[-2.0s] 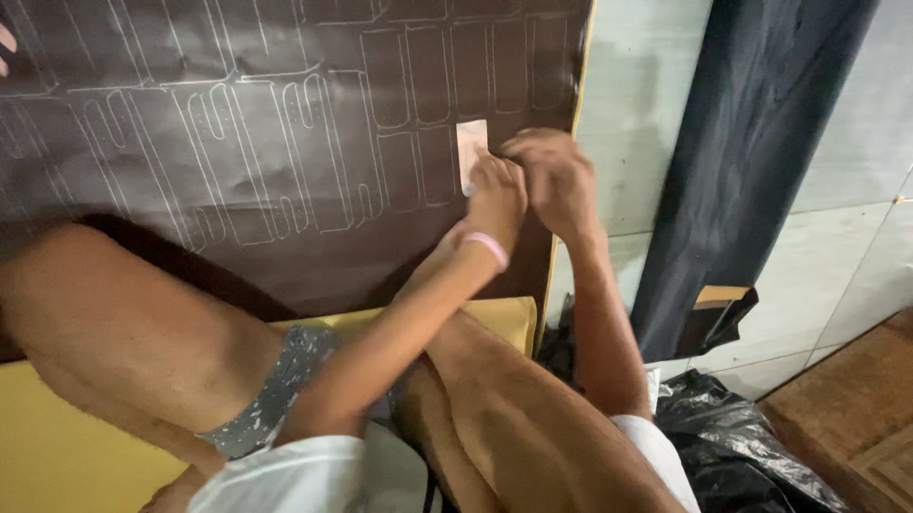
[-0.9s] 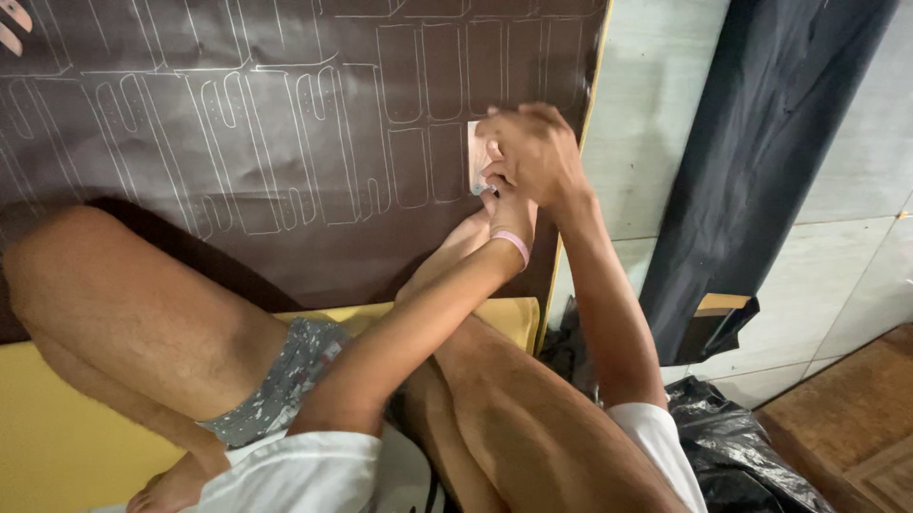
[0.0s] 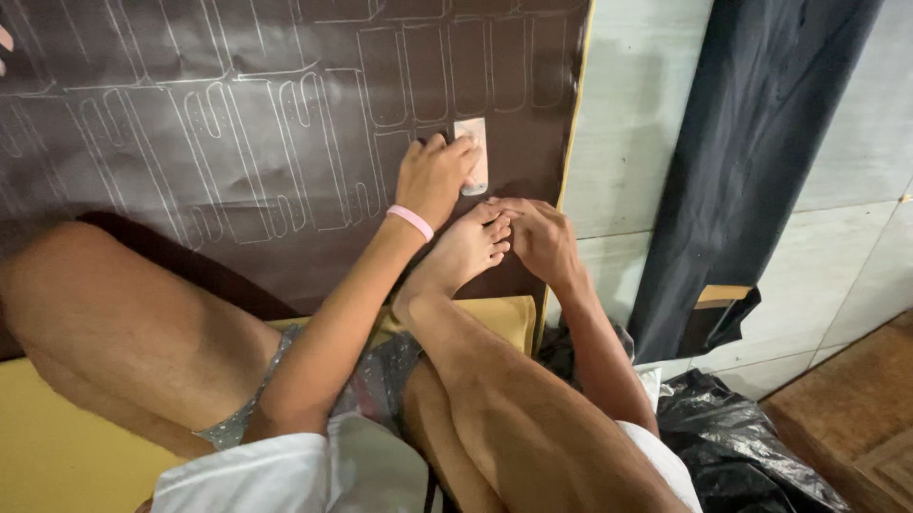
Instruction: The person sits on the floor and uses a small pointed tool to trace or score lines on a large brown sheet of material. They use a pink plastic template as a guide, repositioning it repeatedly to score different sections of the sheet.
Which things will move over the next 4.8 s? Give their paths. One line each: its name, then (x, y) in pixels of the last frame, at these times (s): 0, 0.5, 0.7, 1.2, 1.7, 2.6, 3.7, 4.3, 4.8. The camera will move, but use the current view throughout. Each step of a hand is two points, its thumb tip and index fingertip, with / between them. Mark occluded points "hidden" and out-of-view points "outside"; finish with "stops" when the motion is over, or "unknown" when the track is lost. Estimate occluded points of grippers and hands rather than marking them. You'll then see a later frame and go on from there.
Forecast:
small pink rounded template: (472, 155) (475, 152) (474, 154) (508, 156) (511, 153) (497, 141) (505, 146) (506, 155) (513, 152)
thin pointed tracing tool: (502, 204) (501, 189) (493, 190) (559, 192) (577, 205) (582, 133) (542, 126) (543, 187) (533, 188)
left hand: (468, 174)/(474, 155) (467, 185)/(466, 167) (467, 191)/(464, 170) (502, 189)/(507, 160) (505, 186)/(509, 156) (518, 183)/(513, 154) (500, 177)/(507, 150) (496, 184)/(500, 165) (498, 185)/(495, 174)
right hand: (512, 221)/(505, 221) (531, 207)/(512, 195) (513, 211)/(497, 202) (598, 199)/(580, 195) (611, 210)/(590, 206) (604, 143)/(591, 144) (570, 145)/(552, 134) (563, 207)/(548, 202) (553, 200)/(542, 194)

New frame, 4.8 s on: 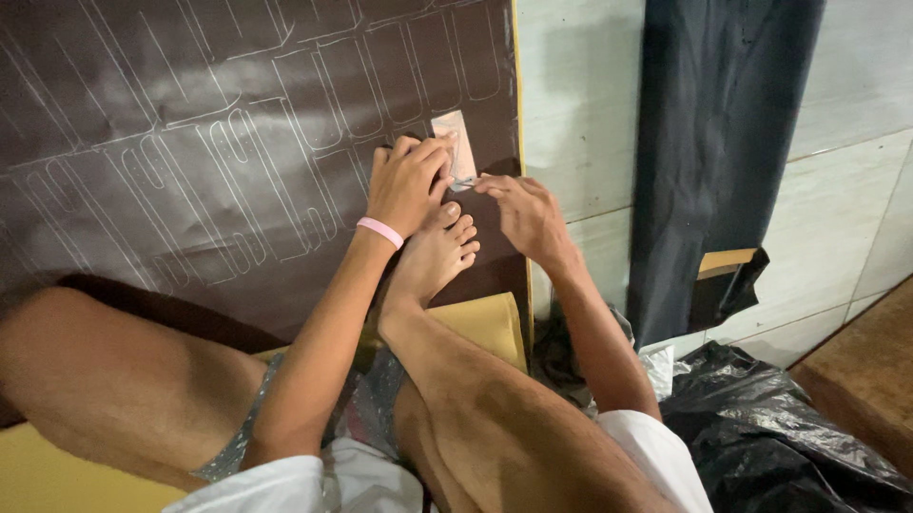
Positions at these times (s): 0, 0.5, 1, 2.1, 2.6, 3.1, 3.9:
small pink rounded template: (455, 150) (482, 140) stops
thin pointed tracing tool: (478, 184) (552, 188) (551, 194) (549, 193) (568, 170) hidden hidden
left hand: (447, 185)/(440, 175) (481, 176)/(491, 133) (482, 174)/(495, 129) (479, 174)/(492, 136) (479, 170)/(491, 135) (483, 179)/(492, 149) (469, 163)/(478, 150)
right hand: (501, 192)/(487, 188) (587, 191)/(570, 189) (579, 193)/(563, 190) (573, 193)/(557, 191) (589, 167)/(572, 160) (491, 183)/(479, 175) (533, 139)/(512, 129)

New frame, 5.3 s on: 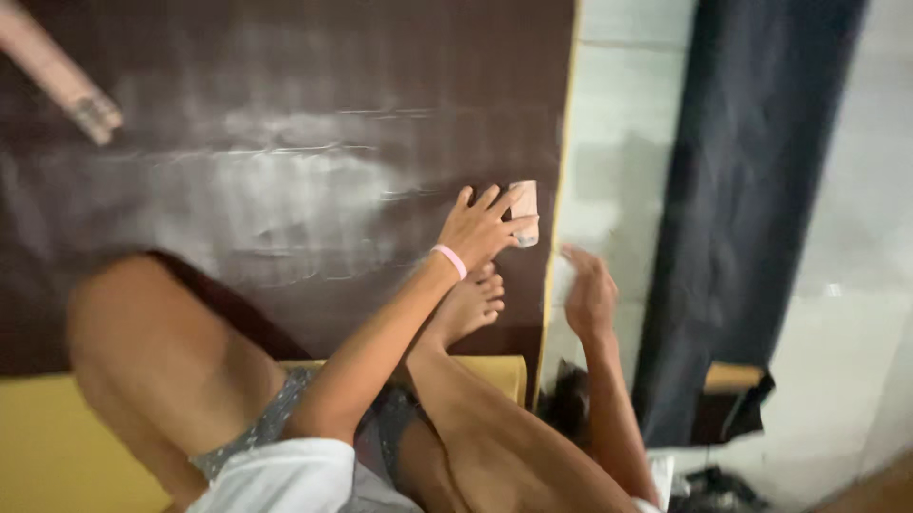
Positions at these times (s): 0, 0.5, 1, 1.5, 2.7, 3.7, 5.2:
small pink rounded template: (524, 214) (225, 193) (210, 217) (230, 269) stops
thin pointed tracing tool: hidden hidden hidden hidden (336, 189) (317, 182) (328, 195)
left hand: (513, 241)/(529, 219) (229, 198)/(191, 200) (139, 176)/(84, 177) outside outside (0, 71)/outside outside
right hand: (583, 269)/(570, 253) (454, 275)/(453, 262) (394, 257)/(399, 239) (354, 251)/(356, 225) (282, 227)/(281, 193) (249, 217)/(246, 182) (278, 230)/(272, 198)

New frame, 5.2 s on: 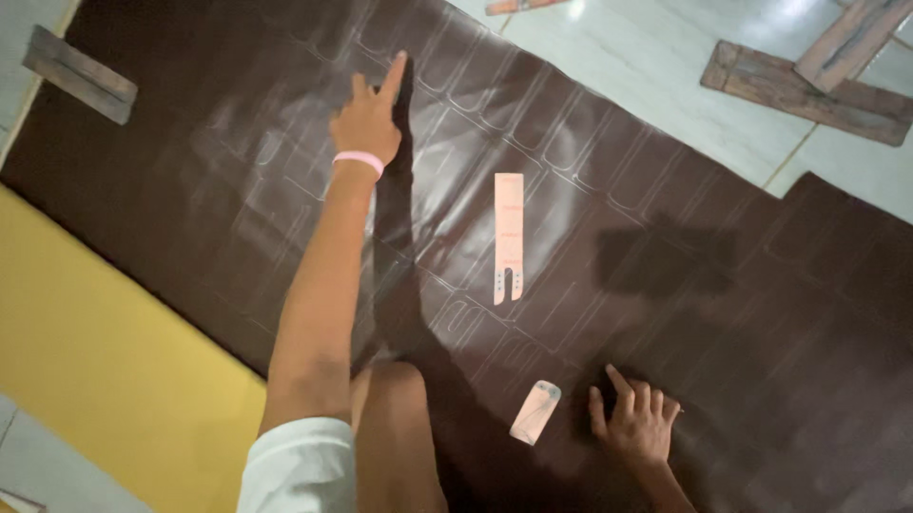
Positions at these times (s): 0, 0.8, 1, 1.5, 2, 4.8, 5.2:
thin pointed tracing tool: (679, 410) (677, 404) (684, 407) (691, 395) (765, 285) hidden hidden
left hand: (380, 124)/(391, 55) (515, 181)/(541, 131) (514, 178)/(540, 131) (567, 207)/(610, 163) (565, 217)/(596, 181) (549, 227)/(551, 225) (587, 241)/(602, 219)
right hand: (595, 392)/(613, 366) (592, 385)/(611, 358) (595, 387)/(613, 361) (605, 367)/(624, 342) (672, 248)/(711, 216) outside (738, 508)/(759, 482)

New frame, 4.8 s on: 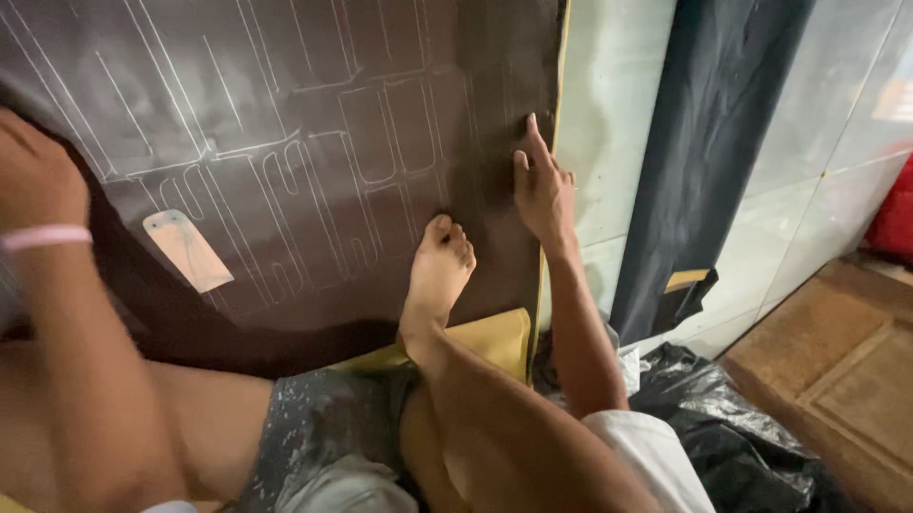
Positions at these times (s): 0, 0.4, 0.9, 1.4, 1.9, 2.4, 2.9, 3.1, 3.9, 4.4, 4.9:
thin pointed tracing tool: hidden hidden hidden hidden (324, 187) (354, 180) (347, 209) (345, 220) (334, 263) (243, 291) (212, 306)
left hand: outside/(20, 120) (2, 116)/outside (51, 147)/outside (269, 245)/(222, 218) (74, 209)/outside outside (47, 326)/(13, 305) (59, 338)/(25, 311) (61, 325)/outside (24, 413)/outside outside
right hand: (518, 157)/(534, 117) (426, 249)/(417, 217) (450, 229)/(459, 197) (355, 240)/(347, 205) (241, 221)/(235, 185) (274, 211)/(270, 173) (258, 399)/(252, 363) (177, 432)/(167, 388) (256, 260)/(260, 222) (179, 355)/(162, 297) (147, 370)/(163, 330)

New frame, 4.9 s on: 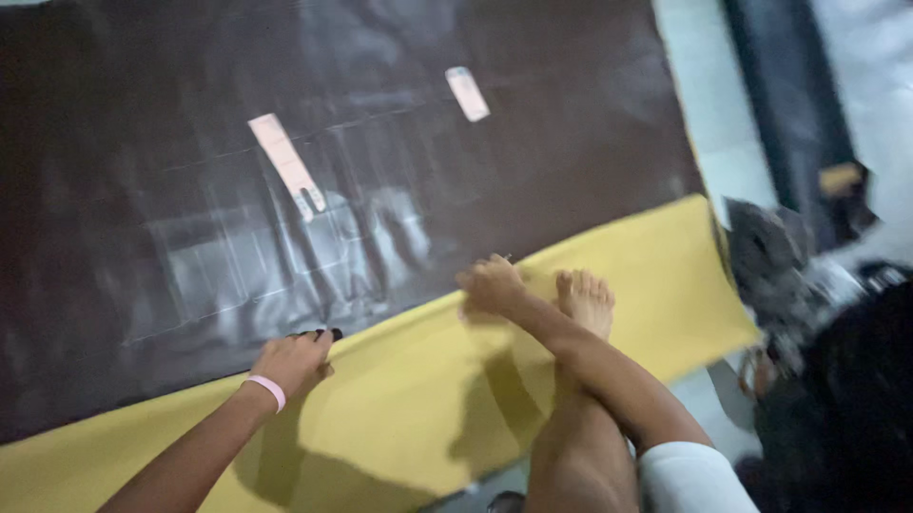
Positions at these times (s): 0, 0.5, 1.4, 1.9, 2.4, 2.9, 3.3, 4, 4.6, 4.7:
long pink slotted template: (287, 165) (287, 165) (287, 165) (287, 165) (182, 236) (138, 303) (77, 295) (59, 276) stops
thin pointed tracing tool: (506, 258) hidden hidden (436, 324) (465, 346) hidden hidden (237, 326) hidden hidden
large brown sheet with yellow backing: (342, 178) (326, 93) (386, 105) (330, 141) (310, 174) (376, 116) (376, 116) (376, 116) (354, 72) (354, 60)
left hand: (327, 360)/(326, 330) (321, 338)/(327, 323) (231, 409)/(252, 385) (234, 176)/(242, 144) (140, 198)/(116, 195) (69, 321)/(49, 294) (33, 354)/outside (49, 401)/(53, 370) outside outside
right hand: (461, 310)/(471, 280) (469, 361)/(469, 341) (405, 223)/(412, 194) (365, 347)/(371, 327) (405, 368)/(414, 353) (297, 281)/(311, 248) (72, 342)/(63, 293) (141, 368)/(158, 327) (161, 414)/(165, 356) (136, 393)/(155, 352)

